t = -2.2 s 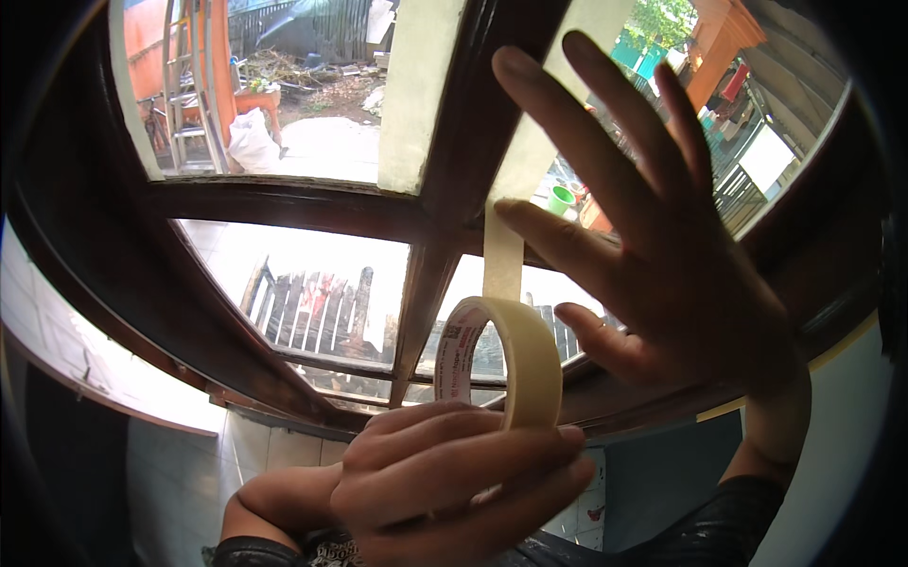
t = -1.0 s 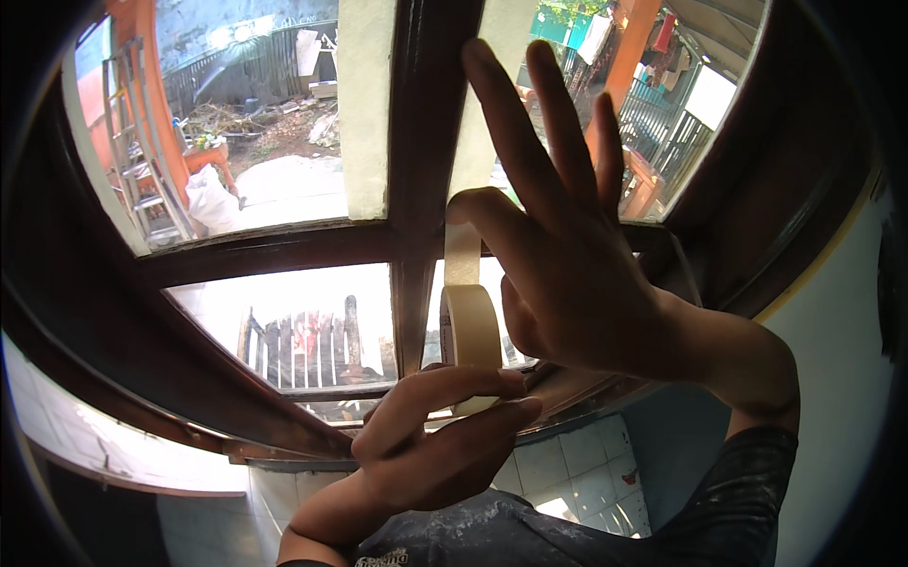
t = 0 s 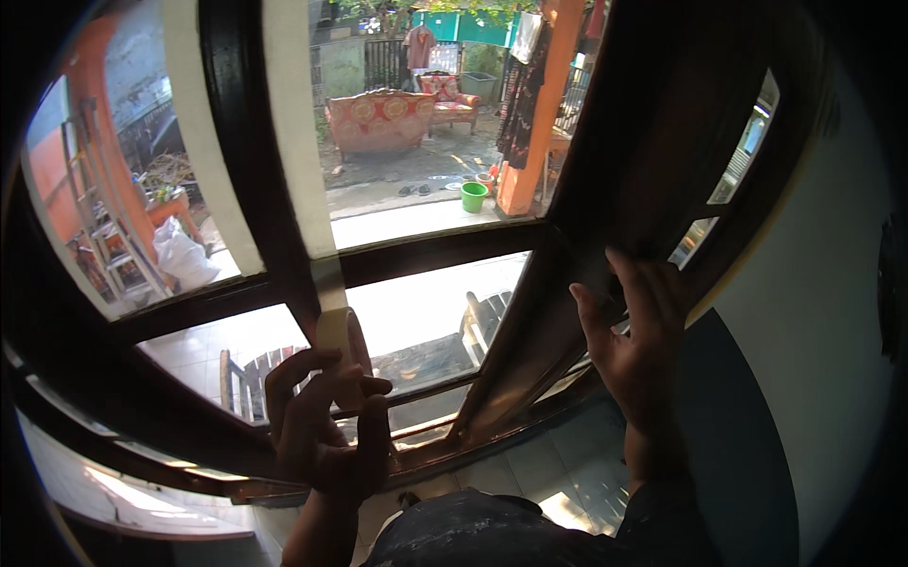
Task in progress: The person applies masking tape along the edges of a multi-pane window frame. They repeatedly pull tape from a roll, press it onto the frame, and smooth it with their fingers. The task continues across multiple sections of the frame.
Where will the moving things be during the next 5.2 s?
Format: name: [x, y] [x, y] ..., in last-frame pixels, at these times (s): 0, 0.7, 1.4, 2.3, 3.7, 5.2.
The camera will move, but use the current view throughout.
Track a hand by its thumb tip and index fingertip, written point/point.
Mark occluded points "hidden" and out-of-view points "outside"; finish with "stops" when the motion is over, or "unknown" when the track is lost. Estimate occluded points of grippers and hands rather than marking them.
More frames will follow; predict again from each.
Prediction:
roll of masking tape: [342, 349] [356, 345] [358, 341] [355, 341] [363, 351] [372, 472]
thin metal cutter blade: hidden [369, 251] [354, 257] [349, 254] [617, 285] [585, 247]
left hand: [374, 393]/[351, 371] [396, 388]/[376, 365] [388, 374]/[370, 355] [386, 372]/[366, 353] [364, 372]/[299, 329] [383, 495]/[356, 457]
right hand: [580, 290]/[611, 255] [422, 274]/[387, 250] [402, 274]/[363, 250] [399, 266]/[356, 241] [632, 291]/[627, 271] [597, 283]/[601, 262]

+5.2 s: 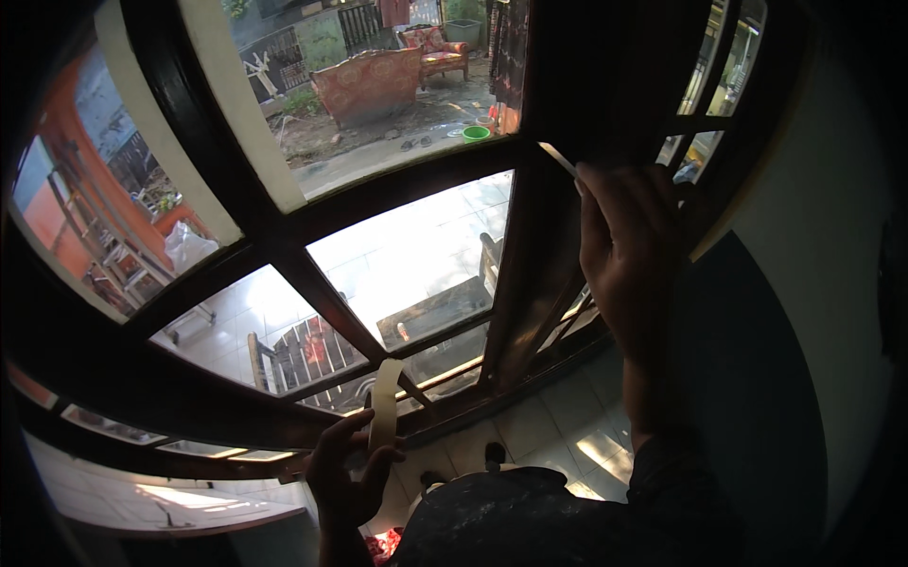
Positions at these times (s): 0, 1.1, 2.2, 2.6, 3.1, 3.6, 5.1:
roll of masking tape: [382, 425] [355, 408] [363, 401] [367, 401] [391, 403] [412, 404] [409, 422]
thin metal cutter blade: [560, 160] [560, 157] [559, 157] [557, 153] [552, 149] [556, 154] [553, 186]
left hand: [396, 448]/[364, 412] [366, 430]/[347, 395] [371, 422]/[355, 386] [374, 422]/[358, 385] [404, 422]/[389, 384] [421, 428]/[405, 387] [416, 437]/[403, 399]
right hand: [580, 196]/[579, 172] [581, 188]/[577, 173] [583, 198]/[577, 170] [585, 200]/[575, 171] [580, 188]/[574, 169] [585, 190]/[579, 176] [569, 215]/[572, 206]

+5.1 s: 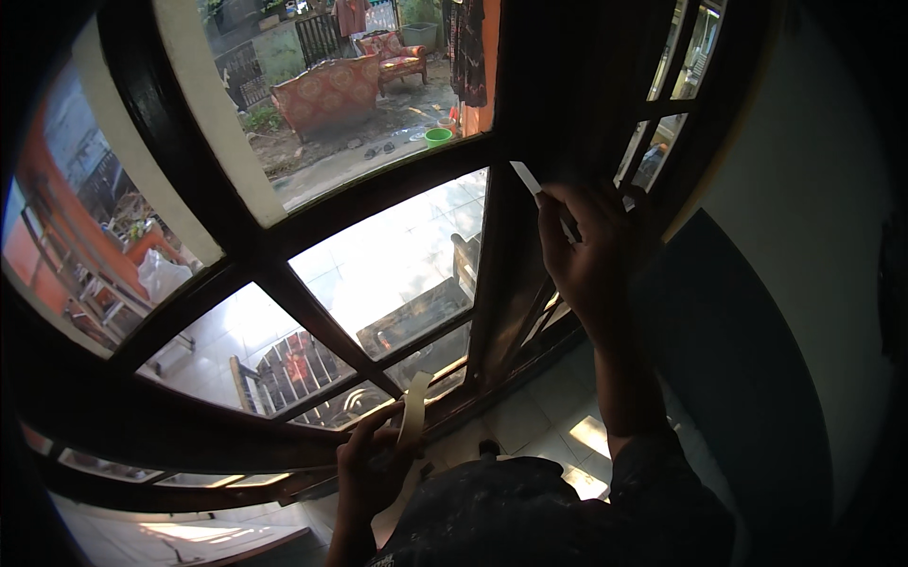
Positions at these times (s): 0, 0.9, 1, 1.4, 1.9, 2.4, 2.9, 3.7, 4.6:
roll of masking tape: [406, 427] [394, 427] [397, 427] [405, 426] [408, 432] [413, 437] [411, 438] [455, 408] [534, 408]
thin metal cutter blade: [528, 179] [519, 182] [517, 183] [515, 185] [510, 183] [513, 184] [511, 202] [511, 202] hidden
left hand: [415, 441]/[397, 405] [402, 443]/[385, 407] [404, 442]/[388, 407] [409, 442]/[399, 404] [411, 448]/[402, 409] [418, 452]/[403, 415] [415, 452]/[401, 415] [473, 438]/[444, 404] [531, 390]/[527, 363]
right hand: [546, 205]/[547, 196] [529, 210]/[532, 207] [524, 208]/[529, 207] [522, 203]/[522, 202] [513, 206]/[516, 202] [514, 208]/[520, 197] [522, 215]/[537, 195] [477, 380]/[477, 363] [521, 400]/[520, 378]

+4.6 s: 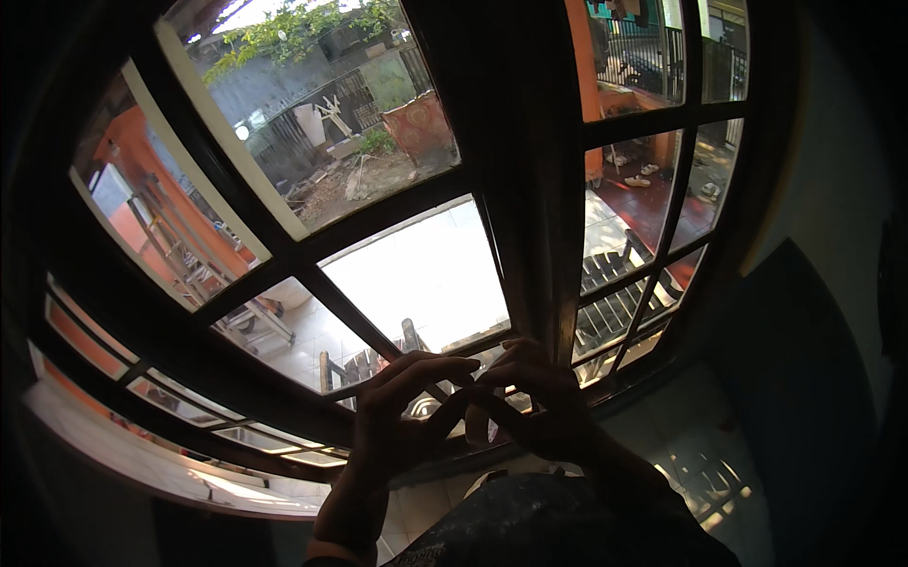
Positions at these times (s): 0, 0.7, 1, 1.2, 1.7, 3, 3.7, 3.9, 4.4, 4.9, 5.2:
roll of masking tape: [478, 414] [471, 324] [461, 291] [461, 290] [472, 147] [440, 106] [434, 88] [436, 79] [428, 87] [420, 97] [425, 94]
left hand: [477, 396]/[469, 368] [448, 250]/[449, 228] [371, 125]/[374, 112] [369, 76]/[372, 66] outside outside outside outside outside outside outside
right hand: [477, 407]/[474, 385] [451, 389]/[472, 359] [441, 325]/[457, 291] [444, 331]/[460, 287] [454, 234]/[464, 142] [412, 174]/[424, 90] [412, 166]/[423, 68] [407, 169]/[423, 57] [377, 178]/[387, 76] [387, 172]/[388, 75] [389, 167]/[392, 67]

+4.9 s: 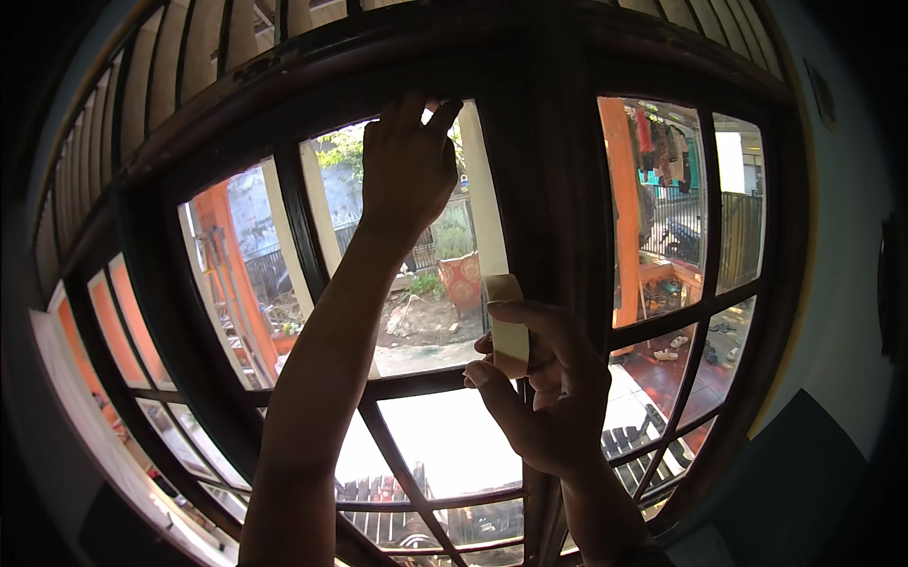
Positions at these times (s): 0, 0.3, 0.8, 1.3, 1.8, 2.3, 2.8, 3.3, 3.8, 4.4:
roll of masking tape: [506, 326] [510, 326] [519, 361] [532, 437] [550, 460] [515, 457] [514, 439] [504, 433] [525, 451] [507, 435]
left hand: [437, 141]/[461, 103] [437, 136]/[468, 102] [465, 142]/[465, 111] [483, 137]/[471, 103] [488, 131]/[478, 97] [463, 145]/[461, 110] [472, 149]/[465, 117] [480, 154]/[471, 117] [461, 156]/[468, 134] [461, 169]/[475, 149]
right hand: [474, 368]/[491, 308] [477, 366]/[495, 304] [500, 376]/[515, 334] [513, 461]/[563, 404] [543, 484]/[551, 461] [510, 477]/[514, 459] [504, 460]/[508, 444] [494, 452]/[497, 437] [530, 468]/[528, 446] [503, 450]/[500, 426]

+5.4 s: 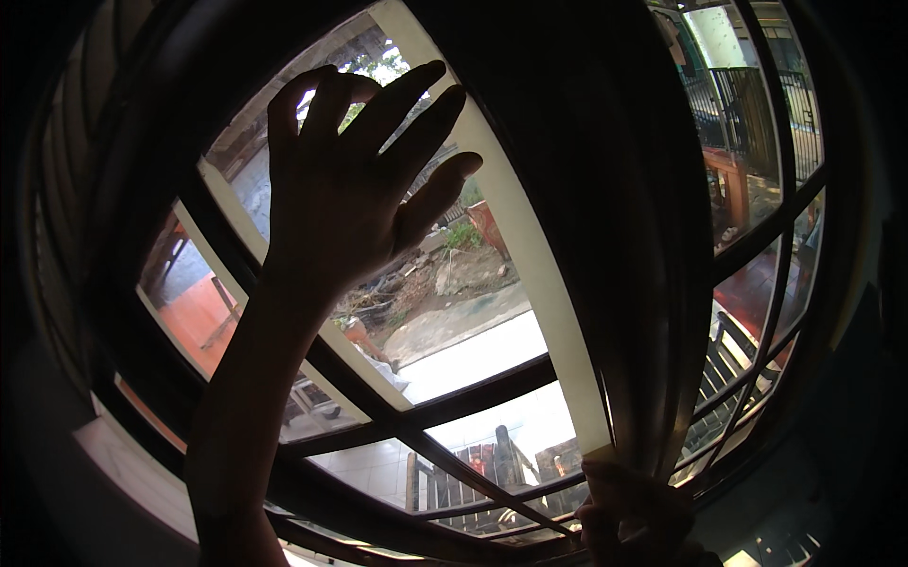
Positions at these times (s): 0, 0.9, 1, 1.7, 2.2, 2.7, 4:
roll of masking tape: [603, 466] [593, 461] [599, 455] [604, 472] [592, 455] [580, 460] [603, 443]
left hand: [445, 156]/[447, 102] [429, 144]/[443, 88] [432, 147]/[440, 85] [439, 149]/[436, 78] [455, 153]/[442, 84] [461, 191]/[448, 106] [474, 215]/[474, 117]
right hand: [587, 505]/[592, 464] [581, 474]/[578, 414] [591, 469]/[589, 401] [604, 494]/[594, 421] [589, 474]/[579, 400] [577, 479]/[570, 401] [599, 460]/[596, 388]

